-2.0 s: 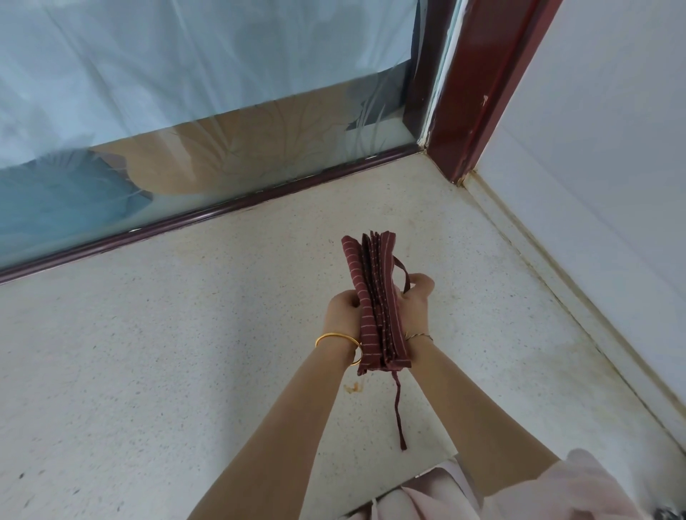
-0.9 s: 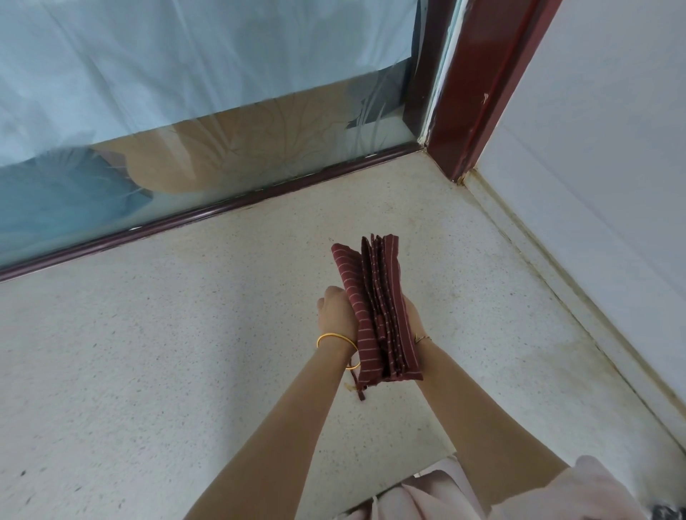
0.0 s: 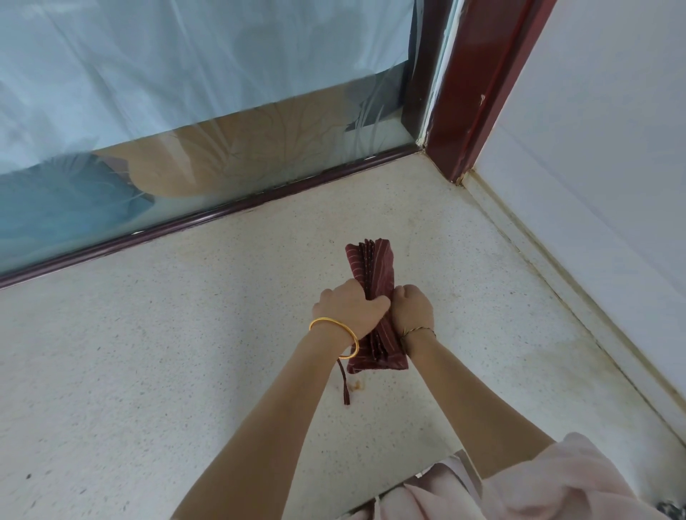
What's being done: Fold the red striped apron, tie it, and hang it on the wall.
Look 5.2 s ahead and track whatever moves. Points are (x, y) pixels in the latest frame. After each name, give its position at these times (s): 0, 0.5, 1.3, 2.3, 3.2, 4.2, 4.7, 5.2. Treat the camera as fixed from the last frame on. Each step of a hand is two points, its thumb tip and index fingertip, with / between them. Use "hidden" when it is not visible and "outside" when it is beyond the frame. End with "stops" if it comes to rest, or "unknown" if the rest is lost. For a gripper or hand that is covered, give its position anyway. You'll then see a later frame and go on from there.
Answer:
red striped apron: (376, 306) (348, 335) (374, 319) (360, 333) (360, 360) (364, 363) (364, 368) (361, 361)
left hand: (386, 296)/(364, 304) (357, 316)/(349, 316) (342, 301)/(346, 305) (348, 309)/(344, 328) (365, 335)/(383, 334) (371, 335)/(359, 349) (361, 334)/(358, 333) (364, 348)/(365, 343)
right hand: (399, 289)/(395, 305) (360, 301)/(366, 303) (382, 276)/(389, 292) (363, 320)/(381, 331) (364, 367)/(380, 374) (386, 302)/(374, 303) (363, 347)/(367, 351) (371, 351)/(363, 338)

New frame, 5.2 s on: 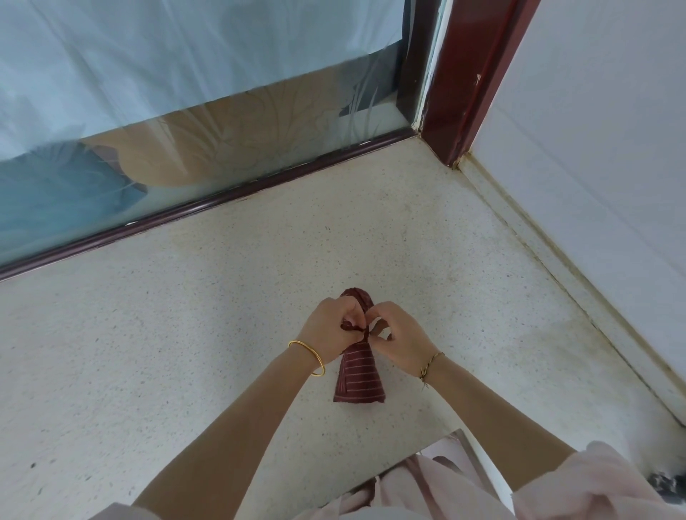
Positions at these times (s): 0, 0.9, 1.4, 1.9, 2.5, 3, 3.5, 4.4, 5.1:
red striped apron: (359, 345) (351, 349) (352, 361) (349, 352) (377, 334) (364, 328) (352, 335) (352, 343) (355, 342)
left hand: (362, 333)/(363, 327) (356, 337)/(365, 324) (358, 319)/(353, 316) (357, 322)/(355, 319) (351, 314)/(350, 320) (350, 310)/(349, 322) (364, 317)/(366, 310) (356, 302)/(356, 308) (354, 302)/(347, 308)
right hand: (369, 336)/(361, 323) (367, 322)/(359, 322) (361, 331)/(354, 321) (372, 319)/(368, 324) (379, 313)/(372, 312) (383, 321)/(379, 327) (366, 308)/(368, 315) (363, 317)/(365, 314) (363, 323)/(359, 320)

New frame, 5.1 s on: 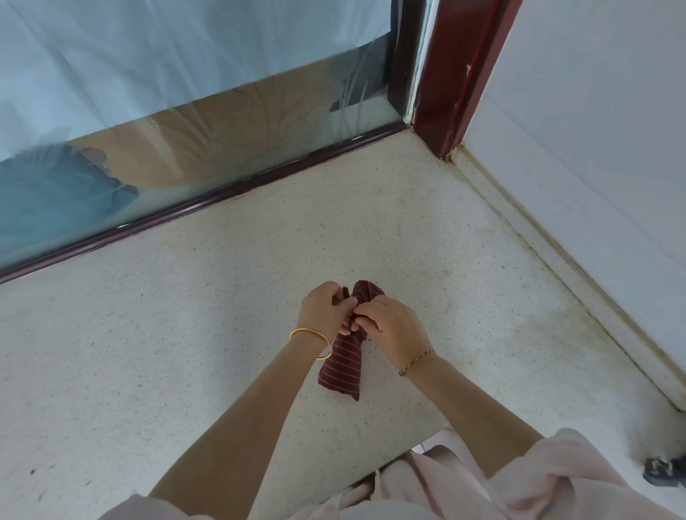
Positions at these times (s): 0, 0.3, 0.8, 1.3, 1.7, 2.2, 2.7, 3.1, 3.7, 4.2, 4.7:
red striped apron: (352, 338) (357, 330) (368, 333) (365, 334) (365, 335) (359, 333) (364, 315) (458, 221) outside hidden hidden
left hand: (350, 298)/(342, 305) (351, 312)/(353, 284) (360, 316)/(362, 313) (354, 315)/(350, 319) (349, 314)/(342, 326) (334, 307)/(333, 314) (362, 295)/(355, 292) (460, 195)/(450, 205) unknown
right hand: (359, 319)/(355, 316) (370, 314)/(365, 314) (371, 307)/(369, 319) (369, 307)/(364, 316) (380, 315)/(386, 309) (383, 315)/(389, 312) (408, 287)/(418, 276) (466, 231)/(450, 208) unknown

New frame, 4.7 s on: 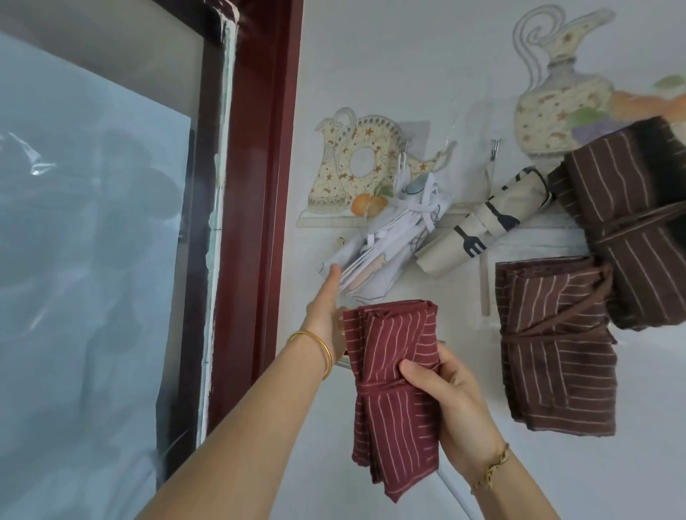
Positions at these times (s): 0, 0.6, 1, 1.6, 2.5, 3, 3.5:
red striped apron: (393, 391) (289, 238) (322, 249) (304, 306) (299, 243) (315, 248) (326, 276)
left hand: (346, 256)/(358, 284) (282, 226)/(292, 215) (311, 234)/(318, 242) (296, 292)/(301, 285) (299, 240)/(309, 234) (313, 246)/(324, 238) (325, 273)/(334, 267)
right hand: (392, 372)/(393, 347) (284, 208)/(306, 204) (369, 232)/(353, 229) (373, 256)/(352, 243) (312, 237)/(302, 228) (338, 217)/(341, 218) (359, 234)/(357, 232)

